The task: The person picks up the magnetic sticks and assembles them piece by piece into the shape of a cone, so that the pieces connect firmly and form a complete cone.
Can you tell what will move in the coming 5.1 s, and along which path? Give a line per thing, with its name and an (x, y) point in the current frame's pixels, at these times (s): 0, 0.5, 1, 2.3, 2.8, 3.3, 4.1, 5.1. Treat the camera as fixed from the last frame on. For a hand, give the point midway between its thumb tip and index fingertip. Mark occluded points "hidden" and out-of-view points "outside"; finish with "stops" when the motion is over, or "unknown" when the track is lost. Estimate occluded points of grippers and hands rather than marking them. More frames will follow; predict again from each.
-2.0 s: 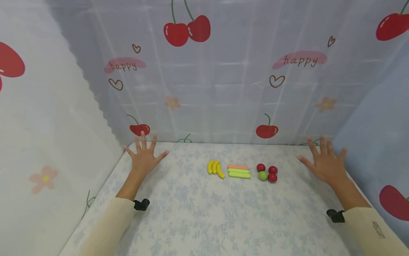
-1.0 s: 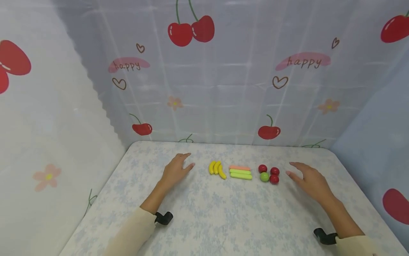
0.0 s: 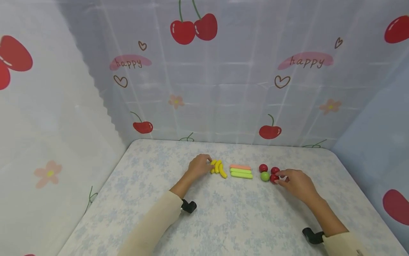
yellow curved magnetic stick: (213, 165) (211, 165) (208, 167) (212, 194) (215, 201) (216, 205) (219, 216) (219, 218)
red magnetic ball: (274, 178) (274, 181) (274, 183) (253, 188) (238, 191) (230, 194) (227, 200) (226, 202)
left hand: (215, 165) (213, 165) (210, 167) (217, 193) (221, 200) (223, 202) (225, 208) (225, 208)
right hand: (278, 181) (277, 182) (275, 185) (255, 190) (241, 193) (232, 195) (229, 201) (231, 177)

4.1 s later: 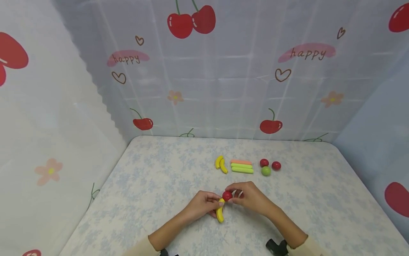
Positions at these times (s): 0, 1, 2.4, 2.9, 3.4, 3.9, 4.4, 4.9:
yellow curved magnetic stick: (223, 166) (223, 166) (222, 169) (220, 168) (225, 170) (235, 176) (237, 183) (233, 186)
right hand: (229, 196) (232, 173) (223, 169) (222, 168) (227, 172) (237, 178) (238, 185) (235, 188)

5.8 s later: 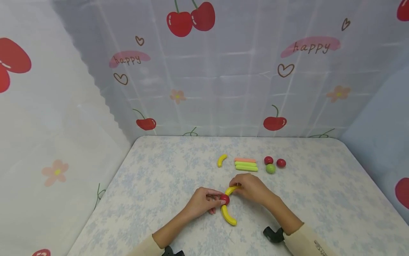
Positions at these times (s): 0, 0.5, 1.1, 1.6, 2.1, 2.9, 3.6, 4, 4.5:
red magnetic ball: (281, 163) (281, 163) (281, 163) (281, 163) (281, 163) (284, 165) (280, 160) (266, 162) (252, 177)
right hand: (234, 191) (234, 191) (245, 178) (269, 160) (281, 159) (282, 166) (279, 159) (266, 161) (253, 178)

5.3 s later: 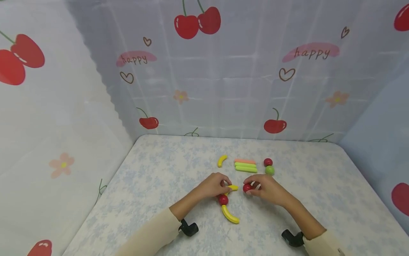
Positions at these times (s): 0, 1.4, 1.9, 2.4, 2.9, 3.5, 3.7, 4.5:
yellow curved magnetic stick: (229, 188) (223, 191) (222, 192) (221, 193) stops
red magnetic ball: (223, 200) (220, 205) (220, 208) stops
red magnetic ball: (247, 188) (236, 187) (233, 188) stops
right hand: (248, 189) (236, 188) (235, 188) (234, 188) (237, 174) (226, 160) (223, 158) (220, 162)

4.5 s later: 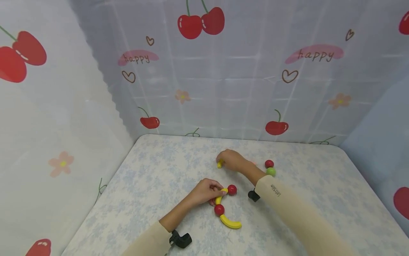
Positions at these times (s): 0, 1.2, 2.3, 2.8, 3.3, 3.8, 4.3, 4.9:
yellow curved magnetic stick: (229, 224) (229, 224) (229, 224) (232, 222) (232, 222) (241, 223) (249, 220) (251, 219)
yellow curved magnetic stick: (220, 195) (221, 195) (220, 194) (220, 194) (219, 194) (221, 200) (222, 209) (223, 209)
yellow curved magnetic stick: (221, 162) (227, 162) (247, 182) (247, 192) (244, 194) (243, 192) (237, 191) (238, 191)
red magnetic ball: (219, 210) (219, 210) (219, 210) (221, 210) (221, 210) (226, 214) (234, 219) (234, 219)
red magnetic ball: (232, 190) (232, 190) (232, 190) (230, 188) (231, 188) (229, 189) (224, 194) (224, 193)
left hand: (227, 193) (227, 193) (227, 193) (227, 192) (226, 192) (227, 194) (221, 200) (221, 190)
right hand: (221, 163) (228, 165) (246, 184) (246, 192) (242, 195) (240, 193) (235, 192) (249, 191)

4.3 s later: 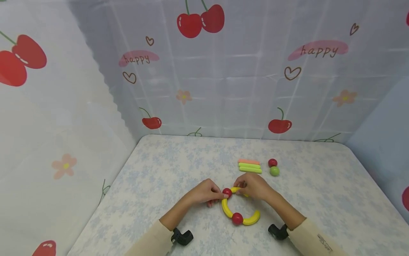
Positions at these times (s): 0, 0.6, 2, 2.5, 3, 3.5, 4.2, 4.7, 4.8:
yellow curved magnetic stick: (253, 220) (255, 219) (255, 216) (253, 205) (249, 201) (248, 199) stops
yellow curved magnetic stick: (226, 209) (226, 209) (229, 215) (234, 218) stops
yellow curved magnetic stick: (240, 191) (241, 190) (238, 193) (231, 192) (226, 193) stops
red magnetic ball: (237, 219) (238, 219) (244, 222) (249, 217) (249, 214) stops
red magnetic ball: (227, 193) (226, 193) (225, 199) (224, 203) stops
left hand: (224, 200) (224, 190) (238, 193) (233, 193) stops
right hand: (238, 191) (252, 191) (259, 210) (252, 199) (247, 197) (245, 195) (266, 155) (272, 158) (272, 159)

